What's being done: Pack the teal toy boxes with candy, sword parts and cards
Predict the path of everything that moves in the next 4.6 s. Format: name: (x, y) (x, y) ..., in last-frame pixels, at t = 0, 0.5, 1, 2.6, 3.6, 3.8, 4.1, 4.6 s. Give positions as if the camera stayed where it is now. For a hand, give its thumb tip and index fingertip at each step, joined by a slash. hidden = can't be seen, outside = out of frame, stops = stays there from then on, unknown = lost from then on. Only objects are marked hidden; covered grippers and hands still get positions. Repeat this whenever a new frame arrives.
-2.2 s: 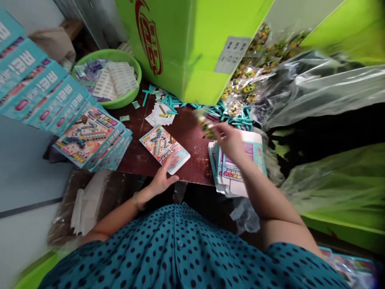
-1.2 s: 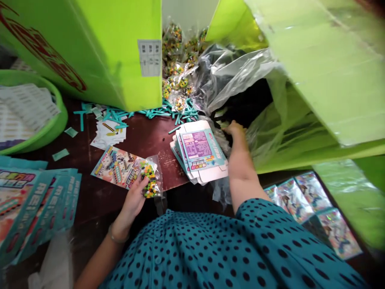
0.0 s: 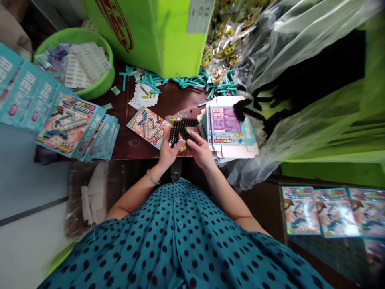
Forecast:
teal toy box: (149, 128) (148, 127) (150, 133) (136, 140) (149, 139) (147, 141) stops
clear bag of colorful candy: (180, 135) (206, 137) (199, 138) (141, 137) hidden hidden hidden hidden
black pixel sword part: (182, 128) (212, 127) (203, 135) hidden hidden hidden hidden hidden
left hand: (186, 141)/(178, 130) (140, 139)/(142, 130) (137, 147)/(141, 133) (107, 134)/(118, 134) (125, 138)/(125, 125) (138, 137)/(137, 130) (139, 137)/(141, 131) (137, 135)/(140, 132)
right hand: (189, 139)/(187, 128) (213, 143)/(214, 128) (205, 147)/(208, 135) unknown

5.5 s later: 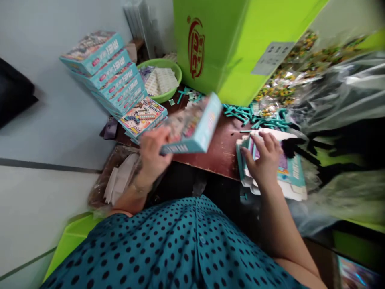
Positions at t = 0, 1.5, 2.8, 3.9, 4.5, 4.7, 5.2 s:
teal toy box: (191, 126) (142, 112) stops
teal toy box: (274, 161) (278, 139) (189, 180) (202, 144) (187, 148) (190, 153) (171, 156)
white card with pickaxe picture: hidden hidden hidden hidden (191, 110) (196, 114) (195, 131)
left hand: (172, 148)/(169, 132) (269, 135)/(255, 119) (184, 160)/(190, 155) (178, 146)/(176, 136) (208, 172)/(210, 157) (201, 171)/(207, 166) (159, 149)/(163, 149)
right hand: (237, 150)/(247, 134) (286, 153)/(336, 146) (197, 159)/(192, 158) (199, 159)/(203, 142) (195, 117)/(194, 111) (196, 121)/(193, 122) (195, 133)/(196, 129)

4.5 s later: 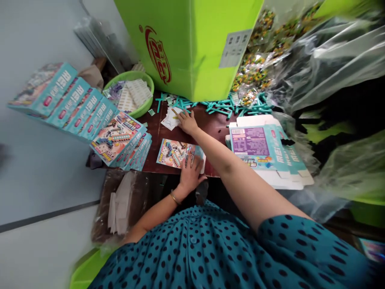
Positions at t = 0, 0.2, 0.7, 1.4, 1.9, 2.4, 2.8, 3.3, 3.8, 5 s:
teal toy box: (179, 156) (183, 161) (159, 179) (156, 180) (157, 176) (160, 176) (163, 175) (170, 169) (170, 171) (175, 170)
white card with pickaxe picture: (173, 117) (179, 120) (184, 137) (185, 135) (186, 136) (187, 135) (186, 134) (187, 151) (187, 158) (175, 170)
left hand: (206, 177)/(204, 162) (198, 180)/(202, 173) (142, 176)/(148, 173) (139, 175)/(144, 175) (140, 171)/(145, 172) (144, 170)/(149, 171) (146, 170)/(152, 171) (154, 161)/(161, 164) (155, 162)/(162, 165) (153, 158)/(165, 159)
right hand: (179, 124)/(176, 117) (181, 126)/(179, 128) (183, 139)/(184, 135) (189, 130)/(189, 124) (187, 127)/(186, 128) (188, 128)/(192, 129) (191, 132)/(193, 132) (199, 145)/(197, 145) (198, 156)/(196, 154) (178, 163)/(174, 160)

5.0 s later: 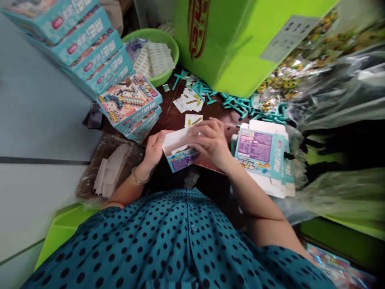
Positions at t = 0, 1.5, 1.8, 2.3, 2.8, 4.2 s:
teal toy box: (180, 149) (174, 149) (167, 148) (179, 163) (178, 158) (188, 164)
white card with pickaxe picture: (180, 149) hidden (168, 144) hidden hidden hidden
small pale green packet: (166, 88) hidden (172, 119) (204, 163) (239, 177) (192, 197)
left hand: (163, 131)/(172, 137) (160, 140)/(168, 143) (152, 146)/(162, 137) (165, 169)/(177, 159) (157, 158)/(167, 153) (179, 173)/(185, 169)
right hand: (186, 144)/(182, 140) (163, 98)/(161, 90) (170, 137)/(170, 128) (214, 166)/(210, 163) (255, 176)/(260, 175) (181, 190)/(179, 194)

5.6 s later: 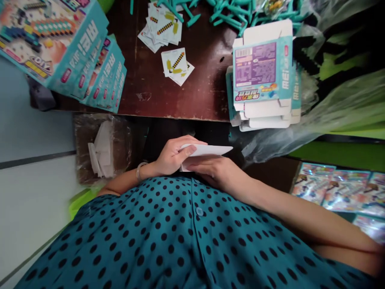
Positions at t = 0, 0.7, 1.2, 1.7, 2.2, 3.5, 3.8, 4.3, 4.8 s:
teal toy box: (203, 154) (173, 96) (157, 67) (157, 67) (157, 67) (156, 71) (152, 61) (154, 50) (158, 36)
black pixel sword part: hidden hidden (274, 46) (184, 50) (179, 39) (198, 85) (206, 67) (186, 47) hidden
clear bag of colorful candy: hidden hidden hidden hidden (181, 61) (204, 94) (197, 84) (185, 67) hidden
small teal plastic hammer: hidden hidden hidden hidden outside (219, 80) (218, 68) (262, 61) (262, 61)
right hand: (198, 174)/(186, 173) (343, 74)/(338, 65) (278, 48)/(278, 38) outside (219, 15)/(215, 19) (209, 89)/(210, 86) (201, 83)/(205, 76) (188, 67)/(186, 61) (173, 29)/(179, 31)

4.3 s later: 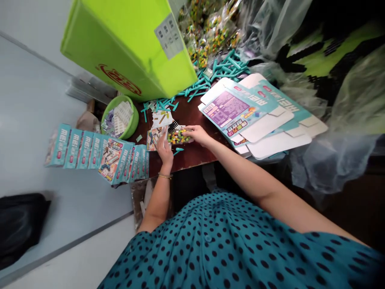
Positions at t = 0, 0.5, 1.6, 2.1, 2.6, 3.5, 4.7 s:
teal toy box: (158, 139) (157, 132) (160, 153) (158, 153) (157, 157) (160, 157) (160, 155)
small teal plastic hammer: (178, 151) (178, 151) hidden (150, 161) hidden hidden hidden
left hand: (165, 139)/(166, 134) (155, 132)/(159, 131) (140, 154)/(148, 147) (150, 155)/(154, 150) unknown
right hand: (180, 136)/(178, 132) (163, 126)/(169, 121) (162, 144)/(157, 132) (161, 145)/(155, 142) (156, 147)/(152, 149) (154, 152)/(150, 150) (162, 154)/(152, 154)

